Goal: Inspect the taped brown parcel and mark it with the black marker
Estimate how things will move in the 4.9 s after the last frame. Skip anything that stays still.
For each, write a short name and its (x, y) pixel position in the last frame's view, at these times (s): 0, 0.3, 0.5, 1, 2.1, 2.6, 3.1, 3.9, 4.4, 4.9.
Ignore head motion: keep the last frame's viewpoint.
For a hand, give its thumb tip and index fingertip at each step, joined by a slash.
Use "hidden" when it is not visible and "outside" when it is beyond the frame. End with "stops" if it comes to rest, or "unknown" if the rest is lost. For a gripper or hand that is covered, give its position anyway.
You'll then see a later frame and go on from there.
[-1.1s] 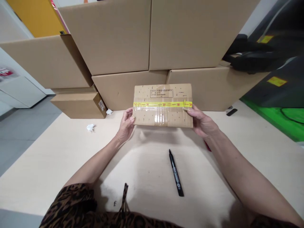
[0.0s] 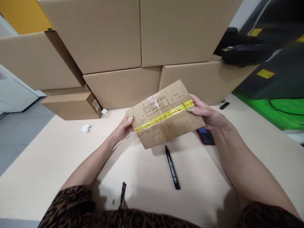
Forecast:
taped brown parcel: (165, 115) (161, 112) (159, 112) (160, 113) (159, 106) (161, 110) (155, 105) (159, 110) (159, 113) (157, 113)
left hand: (132, 118)/(137, 114) (131, 118)/(134, 111) (130, 116)/(134, 112) (129, 113)/(133, 110) (123, 112)/(130, 109) (122, 107)/(136, 110) (125, 110)/(127, 111) (129, 118)/(127, 114) (133, 120)/(133, 111) (132, 120)/(133, 109)
right hand: (187, 110)/(178, 96) (190, 98)/(181, 93) (186, 101)/(179, 95) (181, 108)/(174, 98) (178, 122)/(174, 95) (175, 128)/(178, 89) unknown

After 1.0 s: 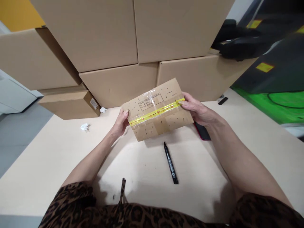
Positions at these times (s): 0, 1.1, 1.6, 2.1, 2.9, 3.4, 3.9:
taped brown parcel: (157, 110) (156, 103) (159, 107) (152, 102) (156, 106) (157, 110) (154, 110)
left hand: (127, 111)/(131, 107) (120, 110)/(128, 107) (119, 105)/(134, 107) (122, 108)/(125, 109) (126, 116)/(125, 112) (130, 117)/(131, 109) (130, 117)/(131, 107)
right hand: (178, 104)/(172, 94) (175, 118)/(171, 91) (172, 125)/(175, 85) unknown

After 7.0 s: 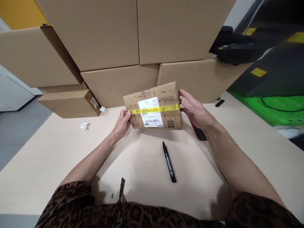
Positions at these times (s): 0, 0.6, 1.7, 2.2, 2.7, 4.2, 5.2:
taped brown parcel: (154, 108) (152, 109) (156, 113) (162, 107) (162, 110) (165, 109) (159, 106)
left hand: (131, 111)/(128, 112) (129, 108)/(129, 110) (134, 110)/(131, 107) (129, 110)/(135, 101) (130, 111)/(131, 106) (135, 115)/(133, 104) (122, 115)/(135, 100)
right hand: (179, 101)/(173, 87) (170, 116)/(172, 85) unknown

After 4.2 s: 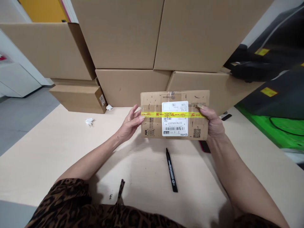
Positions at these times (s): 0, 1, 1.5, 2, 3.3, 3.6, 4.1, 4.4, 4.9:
taped brown parcel: (175, 115) (170, 112) (159, 106) (158, 94) (162, 108) (164, 109) (161, 106) (159, 107) (158, 110)
left hand: (144, 117)/(142, 105) (133, 115)/(144, 102) (130, 106)/(135, 105) (128, 106)/(132, 104) (138, 113)/(142, 110) (141, 116)/(144, 113) (143, 117)/(141, 113) (141, 117)/(140, 114) (142, 118)/(141, 118)
right hand: (196, 108)/(194, 104) (182, 129)/(205, 91) (177, 124)/(184, 108) (181, 116)/(183, 95) (186, 115)/(179, 104) (187, 114)/(180, 104) (201, 104)/(201, 102) (184, 153)/(175, 152) (170, 163)/(165, 167)

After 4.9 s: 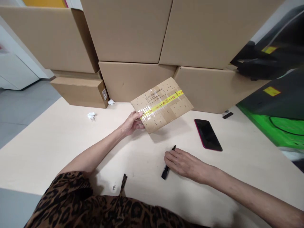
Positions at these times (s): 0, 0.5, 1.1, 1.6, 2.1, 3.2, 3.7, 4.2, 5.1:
taped brown parcel: (162, 105) (165, 107) (166, 109) (167, 109) (168, 110) (166, 109) (165, 109) (165, 109) (159, 104)
black marker: (169, 163) (175, 152) (185, 134) (183, 139) (188, 140) (177, 159) stops
smartphone with red case: (208, 134) (208, 134) (208, 134) (208, 134) (208, 134) (208, 134) (204, 132) (205, 131) (198, 124)
left hand: (145, 113)/(143, 113) (148, 114)/(145, 112) (151, 115)/(143, 111) (152, 117)/(143, 111) (152, 117)/(143, 111) (151, 116)/(143, 111) (151, 115)/(142, 111) (151, 116)/(142, 111) (148, 112)/(142, 113)

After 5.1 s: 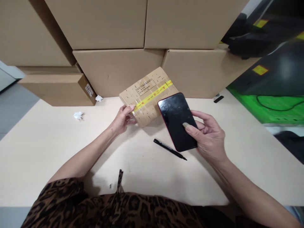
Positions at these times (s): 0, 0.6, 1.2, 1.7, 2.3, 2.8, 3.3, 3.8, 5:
smartphone with red case: hidden (143, 126) (139, 125) (138, 126) (206, 112) (204, 117) (201, 119) (198, 119) (193, 120)
right hand: (183, 125)/(189, 113) (156, 125)/(158, 113) (155, 124)/(158, 112) (155, 124)/(157, 113) (211, 110)/(220, 111) (197, 113)/(206, 118) (194, 117)/(200, 117) (186, 124)/(200, 116) (187, 125)/(198, 121)

